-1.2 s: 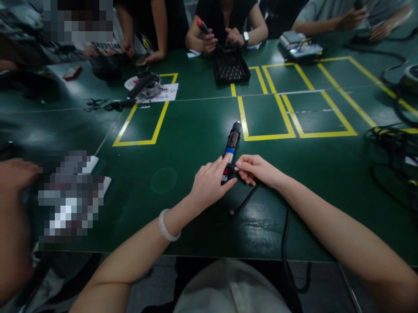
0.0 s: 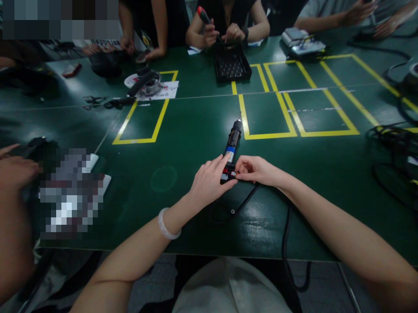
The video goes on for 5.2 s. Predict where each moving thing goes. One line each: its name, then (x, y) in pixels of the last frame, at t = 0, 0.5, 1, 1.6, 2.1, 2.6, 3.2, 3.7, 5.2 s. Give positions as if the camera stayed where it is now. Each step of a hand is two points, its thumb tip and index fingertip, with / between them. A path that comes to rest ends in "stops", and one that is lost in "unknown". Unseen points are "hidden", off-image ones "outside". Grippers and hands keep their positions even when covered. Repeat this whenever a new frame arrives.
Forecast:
black corded electric screwdriver with blue label: (231, 149) (231, 149) (229, 149) (167, 133) (128, 125) (128, 128) (170, 137) (218, 143) (223, 145)
left hand: (235, 180)/(229, 155) (238, 178)/(233, 154) (231, 174)/(233, 154) (175, 152)/(169, 137) (138, 138)/(129, 127) (138, 138)/(127, 130) (180, 153)/(171, 141) (226, 167)/(222, 149) (231, 173)/(225, 151)
right hand: (234, 179)/(238, 173) (244, 177)/(238, 169) (244, 169)/(239, 162) (241, 161)/(239, 159) (240, 162)/(239, 161) (240, 161)/(239, 162) (240, 158)/(239, 161) (232, 171)/(224, 163) (230, 170)/(233, 164)

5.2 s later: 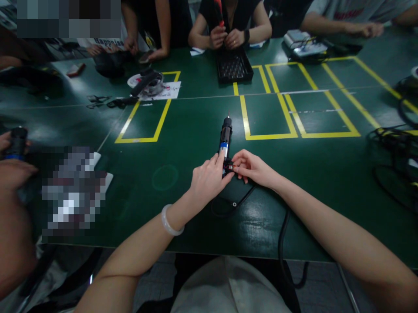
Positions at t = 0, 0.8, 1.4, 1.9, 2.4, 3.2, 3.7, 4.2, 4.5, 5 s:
black corded electric screwdriver with blue label: (224, 145) (224, 145) (220, 143) (173, 133) (133, 124) (147, 128) (205, 141) (229, 148) stops
left hand: (232, 173)/(226, 151) (235, 171)/(224, 147) (224, 169)/(220, 144) (178, 151)/(172, 132) (142, 135)/(131, 126) (152, 139)/(145, 138) (209, 161)/(203, 145) (228, 171)/(225, 153) (231, 175)/(225, 153) (231, 175)/(225, 154)
right hand: (231, 170)/(234, 164) (234, 165)/(232, 167) (245, 156)/(242, 151) (245, 156)/(241, 154) (244, 158)/(240, 154) (242, 156)/(239, 155) (234, 166)/(231, 165) (230, 170)/(226, 167) (232, 165)/(236, 167) (232, 165)/(235, 164)

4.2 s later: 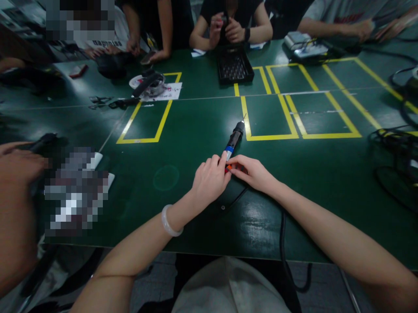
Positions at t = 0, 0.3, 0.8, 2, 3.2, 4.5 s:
black corded electric screwdriver with blue label: (230, 149) (230, 149) (230, 149) (232, 150) (186, 137) (135, 124)
left hand: (229, 171)/(226, 154) (232, 176)/(226, 154) (232, 176)/(226, 154) (233, 179)/(229, 153) (191, 159)/(186, 140) (143, 134)/(134, 132)
right hand: (231, 171)/(227, 168) (233, 165)/(237, 168) (234, 166)/(236, 164) (232, 176)/(235, 173) (243, 161)/(241, 160) (242, 161)/(240, 161)

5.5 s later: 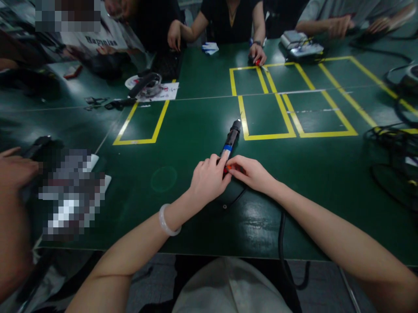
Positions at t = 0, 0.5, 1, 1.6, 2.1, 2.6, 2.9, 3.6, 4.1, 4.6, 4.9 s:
black corded electric screwdriver with blue label: (228, 148) (228, 148) (227, 148) (228, 148) (229, 148) (228, 148) (212, 144) (135, 126) (130, 125) (140, 128) (173, 138)
left hand: (229, 172)/(228, 152) (230, 175)/(228, 153) (230, 175)/(227, 154) (232, 175)/(228, 154) (237, 177)/(228, 152) (231, 174)/(228, 151) (214, 168)/(211, 146) (142, 142)/(133, 128) (142, 139)/(127, 128) (147, 137)/(139, 135) (181, 152)/(172, 143)
right hand: (230, 171)/(227, 168) (233, 165)/(237, 166) (231, 171)/(232, 167) (230, 173)/(233, 168) (230, 172)/(235, 170) (235, 161)/(237, 164) (244, 151)/(244, 156) (239, 157)/(241, 161) stops

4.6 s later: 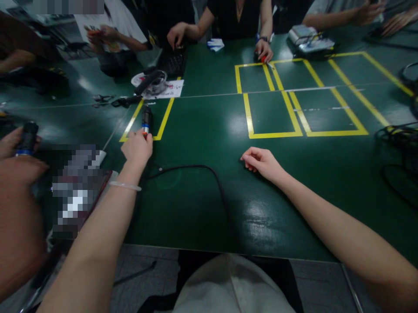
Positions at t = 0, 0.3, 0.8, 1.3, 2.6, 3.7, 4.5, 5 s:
black corded electric screwdriver with blue label: (146, 125) (178, 135) (232, 146) (232, 146) (233, 147) (233, 147) (195, 137) (142, 124)
left hand: (152, 134)/(144, 132) (186, 150)/(176, 140) (235, 169)/(231, 152) (237, 173)/(231, 152) (238, 175)/(229, 152) (236, 173)/(231, 149) (198, 160)/(192, 140) (152, 137)/(139, 129)
right hand: (242, 157)/(243, 162) (243, 155)/(243, 159) (235, 170)/(231, 165) (237, 162)/(242, 166) (236, 174)/(238, 170) (243, 159)/(243, 159) (249, 151)/(248, 152) (248, 152)/(247, 154)

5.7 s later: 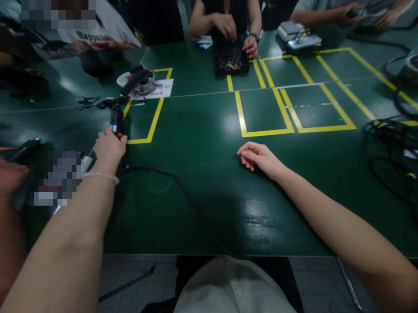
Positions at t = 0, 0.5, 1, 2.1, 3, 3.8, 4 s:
black corded electric screwdriver with blue label: (114, 123) (137, 127) (211, 143) (234, 147) stops
left hand: (128, 133)/(112, 132) (143, 139)/(135, 135) (210, 164)/(207, 149) (232, 177)/(231, 154) (234, 177)/(231, 154) (237, 180)/(231, 153) (239, 178)/(231, 153)
right hand: (239, 153)/(239, 154) (238, 154)/(238, 155) (233, 161)/(232, 161) (235, 176)/(235, 168) (233, 176)/(237, 173) (238, 177)/(234, 178) (239, 176)/(234, 177)

